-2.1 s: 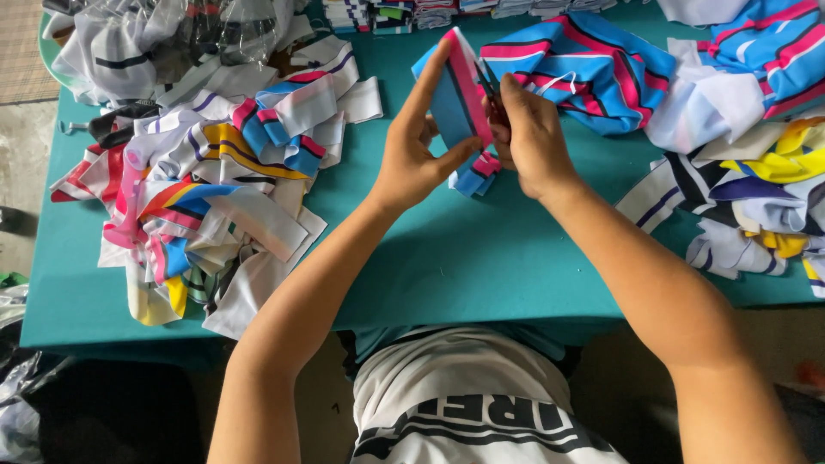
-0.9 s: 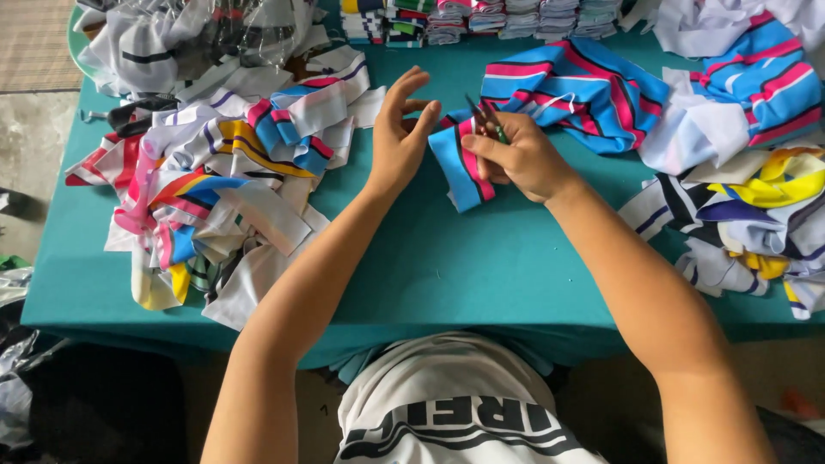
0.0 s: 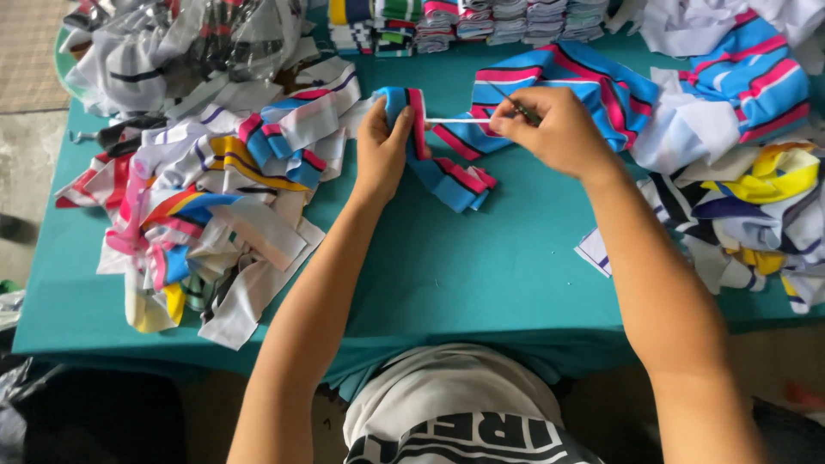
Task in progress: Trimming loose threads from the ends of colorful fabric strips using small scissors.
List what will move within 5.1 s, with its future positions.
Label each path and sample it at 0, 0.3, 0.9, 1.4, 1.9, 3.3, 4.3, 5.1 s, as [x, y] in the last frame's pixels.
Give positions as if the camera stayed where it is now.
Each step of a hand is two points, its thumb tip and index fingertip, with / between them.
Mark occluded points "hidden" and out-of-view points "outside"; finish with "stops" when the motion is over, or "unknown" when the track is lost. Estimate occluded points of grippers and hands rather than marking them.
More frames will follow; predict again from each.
small thread snips: [518, 108] [593, 63] [503, 122] [495, 124] [499, 100] [495, 144] [502, 148] [507, 146]
blue fabric strip with pink edge: [419, 139] [428, 147] [468, 140] [460, 155] [442, 146] [461, 130] [465, 132] [473, 136]
thin white fabric trimming: [474, 120] [544, 99] [564, 98] stops
left hand: [412, 106]/[413, 115] [424, 116]/[380, 67] [470, 146]/[461, 79] [453, 120]/[458, 87] [440, 114]/[439, 81] [468, 130]/[447, 73] [476, 135]/[451, 72] [483, 145]/[464, 80]
right hand: [492, 122]/[495, 130] [565, 65]/[568, 73] [474, 118]/[485, 133] [472, 142]/[485, 152] [509, 99]/[482, 107] [488, 123]/[501, 158] [494, 121]/[500, 148] [498, 116]/[507, 150]

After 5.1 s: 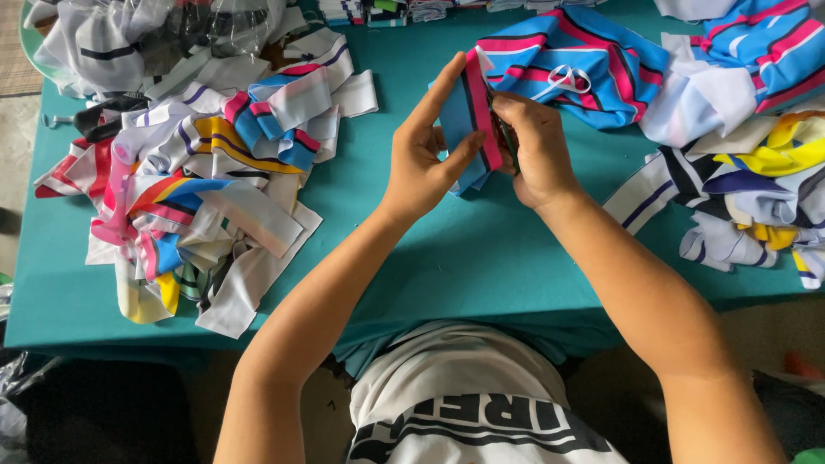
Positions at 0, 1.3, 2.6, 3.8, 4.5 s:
small thread snips: [505, 133] [509, 123] [511, 128] [519, 124] [560, 72]
blue fabric strip with pink edge: [469, 122] [473, 124] [483, 127] [488, 131] [469, 125]
left hand: [480, 132]/[458, 61] [485, 138]/[467, 64] [493, 147]/[480, 73] [494, 155]/[492, 84] [488, 143]/[475, 64]
right hand: [496, 100]/[505, 137] [504, 96]/[511, 137] [508, 94]/[510, 123] [515, 89]/[517, 132] [531, 69]/[507, 85]

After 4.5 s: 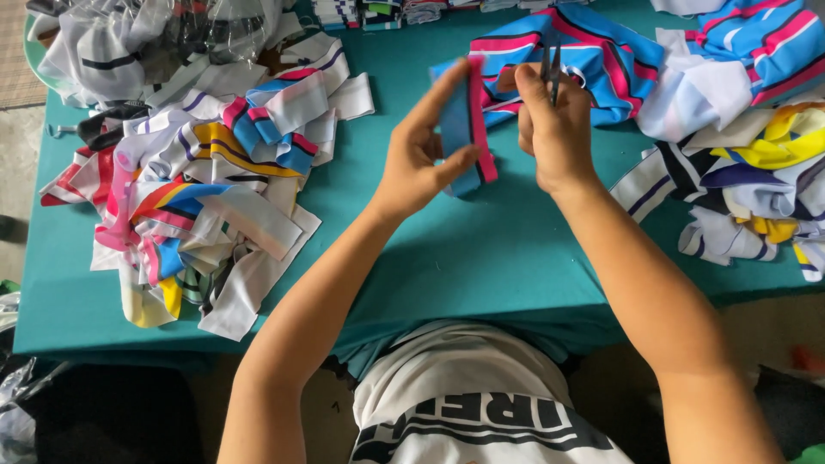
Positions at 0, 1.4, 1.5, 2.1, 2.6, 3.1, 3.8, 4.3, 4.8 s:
small thread snips: [552, 72] [504, 103] [507, 99] [472, 130] [478, 133] stops
blue fabric strip with pink edge: [463, 126] [461, 147] [462, 145] [446, 138] [454, 141] [452, 141] [452, 139] stops
left hand: [482, 144]/[467, 66] [456, 116]/[388, 56] [459, 118]/[400, 51] [440, 114]/[399, 44] [462, 125]/[428, 54] [458, 123]/[422, 53] [458, 123]/[420, 49] [464, 130]/[428, 50] [470, 133]/[438, 52]
right hand: [523, 70]/[500, 86] [468, 120]/[468, 111] [472, 115]/[471, 109] [476, 118]/[484, 150] [473, 111]/[476, 138] [475, 113]/[487, 139] stops

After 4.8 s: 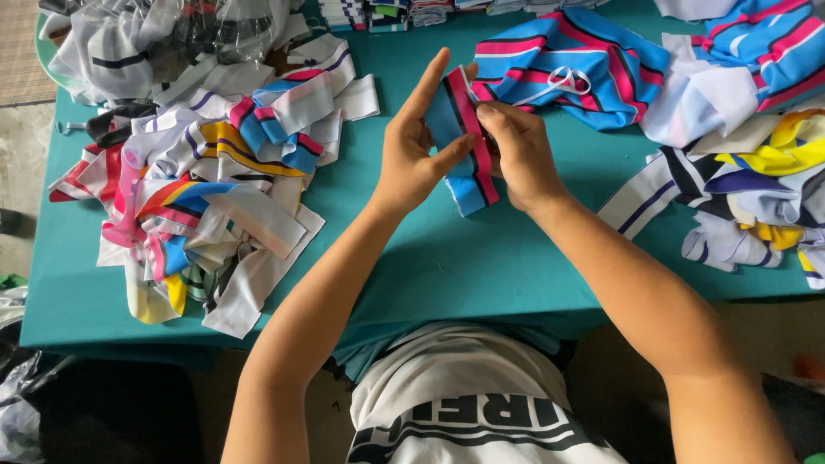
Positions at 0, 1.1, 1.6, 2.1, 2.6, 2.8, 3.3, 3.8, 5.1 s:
small thread snips: [489, 133] [495, 134] [514, 112] [594, 22] [499, 48] [473, 91] [469, 93] [515, 72] [504, 76]
blue fabric strip with pink edge: [462, 137] [465, 133] [450, 132] [422, 111] [442, 111] [435, 109] [450, 113] [441, 123] [452, 119]
large blue and pink striped fabric piece: [574, 68] [574, 68] [574, 68] [564, 56] [597, 58] stops
left hand: [475, 134]/[444, 53] [484, 145]/[459, 60] [451, 112]/[418, 45] [385, 32]/[372, 1] [443, 69]/[434, 19] [429, 69]/[413, 13] [460, 94]/[453, 27] [445, 74]/[440, 22] [462, 110]/[457, 109]
right hand: [482, 109]/[490, 141] [491, 104]/[480, 130] [483, 103]/[480, 107] [591, 17]/[579, 10] [493, 44]/[483, 72] [480, 70]/[471, 114] [475, 78]/[489, 116] [472, 86]/[478, 61] [469, 91]/[474, 101]

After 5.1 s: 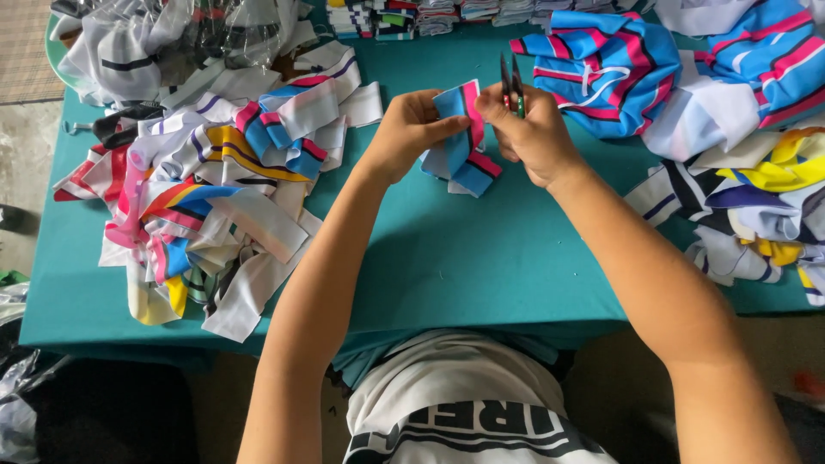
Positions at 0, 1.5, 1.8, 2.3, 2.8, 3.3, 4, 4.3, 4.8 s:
small thread snips: [512, 88] [486, 117] [487, 115] [488, 113] [493, 119] stops
blue fabric strip with pink edge: [459, 129] [450, 109] [451, 109] [451, 110] [453, 111] stops
left hand: [469, 120]/[464, 118] [463, 102]/[459, 56] [467, 107]/[466, 60] [467, 106]/[466, 57] [472, 110]/[471, 60] [471, 112]/[472, 60] [478, 118]/[480, 63] stops
right hand: [477, 102]/[481, 112] [484, 99]/[477, 131] [485, 98]/[474, 121] [485, 97]/[479, 125] stops

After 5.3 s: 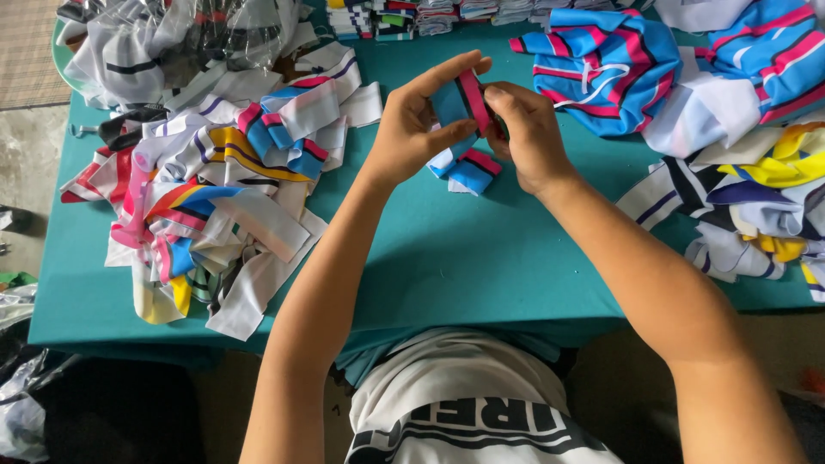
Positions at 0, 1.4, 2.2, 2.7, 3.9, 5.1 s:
small thread snips: [496, 120] [499, 121] [503, 120] [499, 119] [481, 115] [476, 108]
blue fabric strip with pink edge: [459, 111] [466, 110] [471, 112] [470, 125] [456, 133] [449, 132]
left hand: [479, 124]/[478, 57] [487, 128]/[479, 49] [492, 136]/[471, 37] [466, 96]/[464, 43] [466, 90]/[467, 88] [451, 81]/[455, 83]
right hand: [490, 93]/[491, 122] [493, 88]/[492, 119] [497, 85]/[498, 116] [494, 86]/[503, 122] [481, 98]/[485, 133] [479, 98]/[473, 131]

